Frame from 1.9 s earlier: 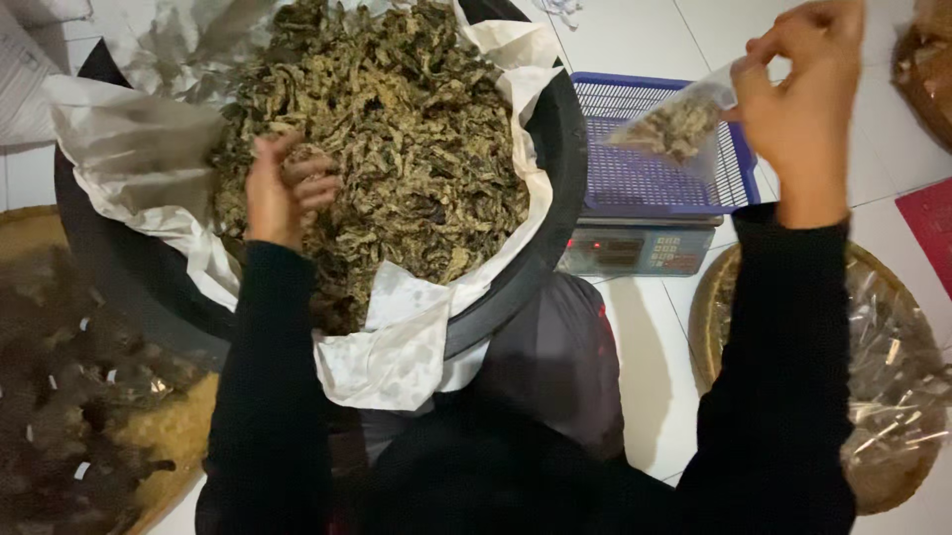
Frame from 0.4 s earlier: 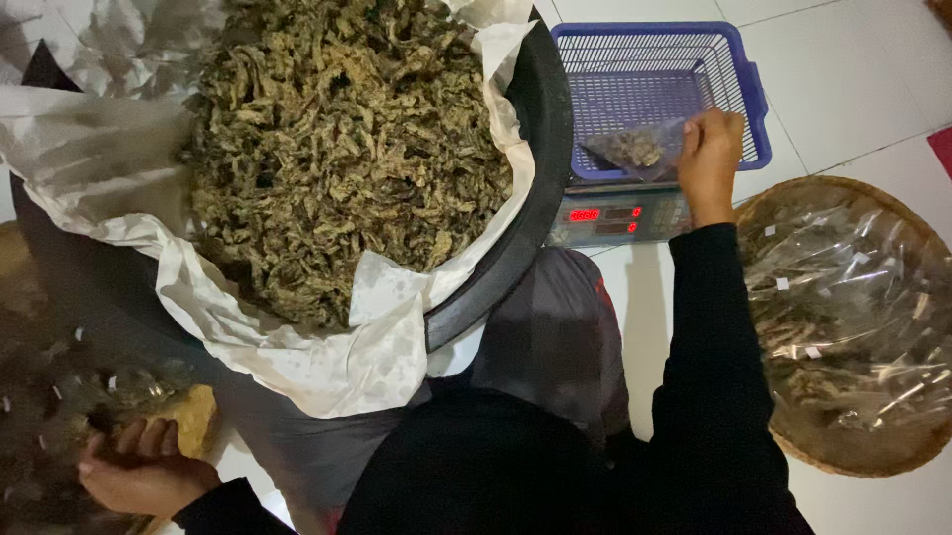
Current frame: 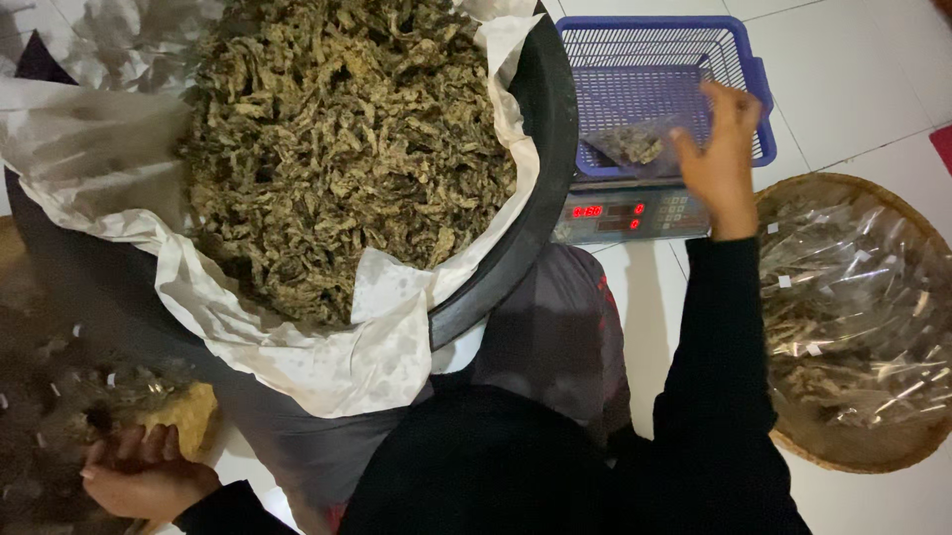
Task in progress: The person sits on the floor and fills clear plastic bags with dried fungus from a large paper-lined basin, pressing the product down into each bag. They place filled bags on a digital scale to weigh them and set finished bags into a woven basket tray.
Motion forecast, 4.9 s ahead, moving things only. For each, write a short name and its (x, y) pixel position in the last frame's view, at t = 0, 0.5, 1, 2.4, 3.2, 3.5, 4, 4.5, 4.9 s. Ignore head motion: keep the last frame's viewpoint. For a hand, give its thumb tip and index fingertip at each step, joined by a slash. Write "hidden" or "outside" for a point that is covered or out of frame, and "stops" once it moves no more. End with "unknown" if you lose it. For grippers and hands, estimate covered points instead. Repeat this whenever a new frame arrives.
small clear bag of dried fungus: (632, 146) (632, 146) (632, 146) (795, 313) hidden hidden hidden hidden hidden
clear plastic bag with white label: hidden hidden hidden hidden hidden hidden hidden outside (167, 433)
left hand: (85, 474)/(107, 446) (137, 490)/(153, 467) (167, 452)/(175, 439) (197, 397)/(200, 393) (273, 496)/(239, 489) (283, 515)/(236, 530) (251, 509)/(244, 517) outside (87, 470)/(119, 444)
right hand: (678, 132)/(706, 88) (704, 132)/(724, 100) (717, 160)/(732, 144) (830, 295)/(825, 302) unknown

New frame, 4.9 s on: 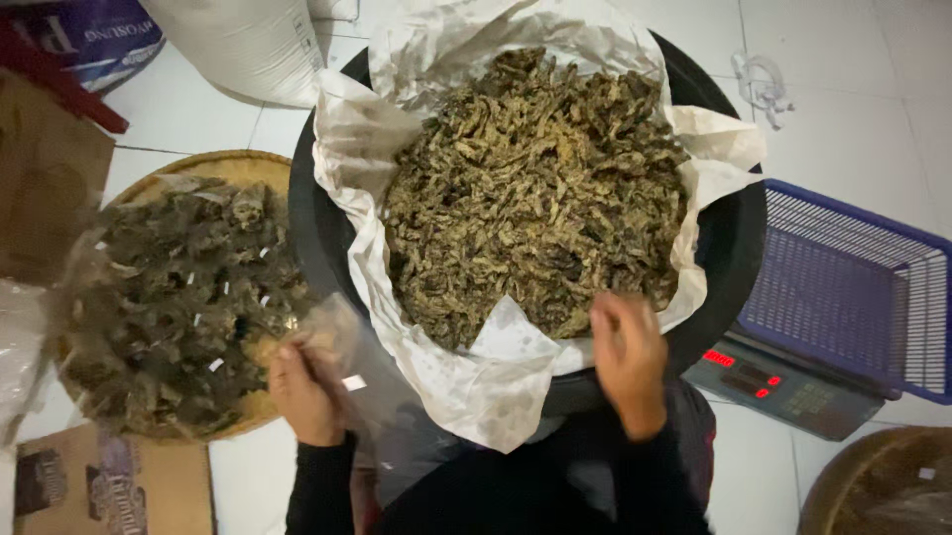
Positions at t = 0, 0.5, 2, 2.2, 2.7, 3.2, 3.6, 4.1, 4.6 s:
small clear bag of dried fungus: hidden hidden (285, 318) (285, 318) (290, 320) (233, 371) (456, 326) (830, 247) (798, 318)
large black paper-lined basin of dried fungus: (530, 201) (527, 179) (548, 102) (545, 138) (539, 181) (528, 187) stops
clear plastic bag with white label: (333, 354) (381, 325) hidden hidden hidden hidden hidden hidden hidden
left hand: (278, 350)/(303, 343) (347, 308)/(366, 300) (332, 368)/(308, 359) (325, 339)/(315, 312) (353, 305)/(348, 296) (212, 378)/(209, 368) (403, 351)/(413, 336) (262, 287)/(250, 270) (299, 352)/(281, 332)
right hand: (593, 310)/(597, 302) (552, 350)/(560, 335) (567, 242)/(570, 245) (561, 295)/(566, 295) (543, 355)/(549, 352) (543, 330)/(545, 313) (495, 317)/(493, 264) (948, 219)/(937, 231) (871, 319)/(869, 320)

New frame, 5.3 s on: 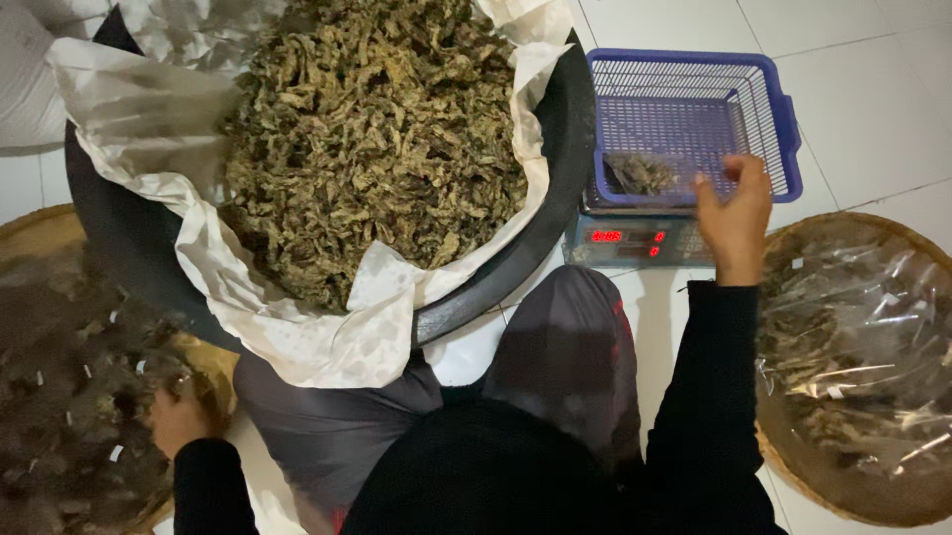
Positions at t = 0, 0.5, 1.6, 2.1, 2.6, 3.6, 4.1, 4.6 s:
small clear bag of dried fungus: (644, 174) (644, 174) (765, 242) (846, 413) hidden hidden hidden hidden
small clear bag of dried fungus: hidden hidden hidden hidden hidden (477, 196) (512, 217) (641, 108)
right hand: (701, 180)/(728, 165) (725, 189)/(749, 175) (841, 231)/(838, 228) (891, 384)/(885, 393) (893, 388)/(895, 394) (492, 165)/(493, 144) (538, 176)/(544, 167) (706, 74)/(709, 78)

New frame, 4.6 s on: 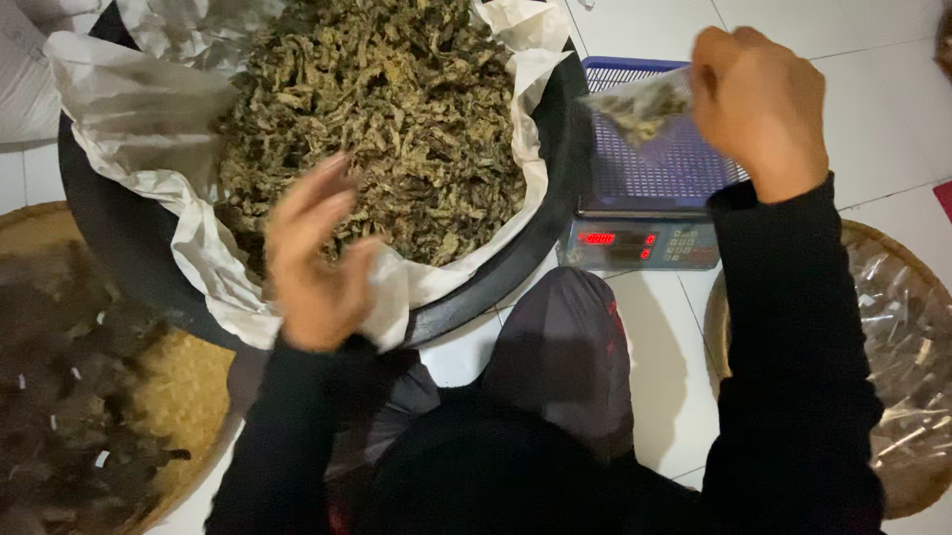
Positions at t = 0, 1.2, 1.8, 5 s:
small clear bag of dried fungus: (644, 108) (639, 146) (639, 146) hidden
left hand: (382, 232)/(347, 196) (207, 440)/(192, 462) (202, 441)/(189, 461) (175, 456)/(154, 481)
right hand: (708, 77)/(710, 80) (707, 186)/(728, 166) (677, 185)/(688, 168) (843, 222)/(885, 224)

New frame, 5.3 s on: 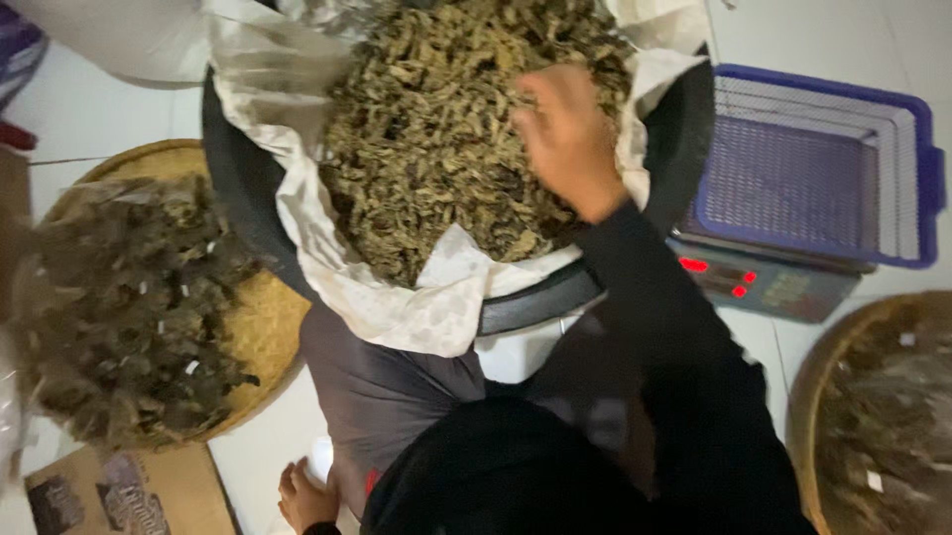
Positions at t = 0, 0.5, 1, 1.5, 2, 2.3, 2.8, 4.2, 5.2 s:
clear plastic bag with white label: hidden hidden (232, 264) (469, 168) (453, 146) (400, 93) (399, 98) (459, 111) (404, 136)
left hand: (337, 458)/(299, 439) (306, 429)/(299, 443) (147, 288)/(145, 287) (456, 130)/(444, 121) (436, 120)/(407, 136) (407, 111)/(375, 127) (408, 113)/(397, 114) (468, 160)/(456, 156) (334, 98)/(366, 118)
right hand: (527, 120)/(533, 94) (484, 123)/(486, 117) (493, 110)/(495, 107) (521, 19)/(522, 7) (498, 11)/(496, 2) (411, 74)/(422, 51) (438, 96)/(444, 91) (444, 58)/(452, 29) (517, 61)/(511, 43)

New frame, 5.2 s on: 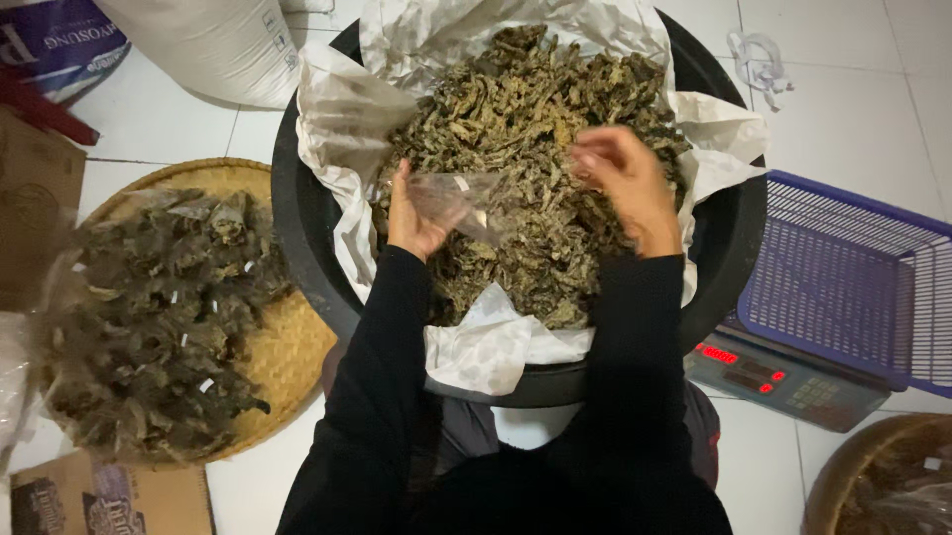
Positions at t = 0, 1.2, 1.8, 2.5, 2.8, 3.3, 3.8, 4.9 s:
clear plastic bag with white label: (458, 204) (452, 180) (424, 176) (424, 170) (420, 169) (421, 170) (419, 169) (434, 171)
left hand: (402, 164)/(423, 179) (377, 159)/(424, 172) (352, 162)/(377, 167) (343, 162)/(383, 163) (343, 162)/(387, 163) (347, 164)/(376, 179) (344, 164)/(380, 166) (354, 161)/(396, 162)
right hand: (585, 164)/(581, 147) (507, 184)/(504, 156) (554, 220)/(553, 182) (518, 255)/(499, 210) (539, 219)/(542, 200) (582, 169)/(604, 168) (521, 179)/(536, 142) (568, 151)/(570, 117)

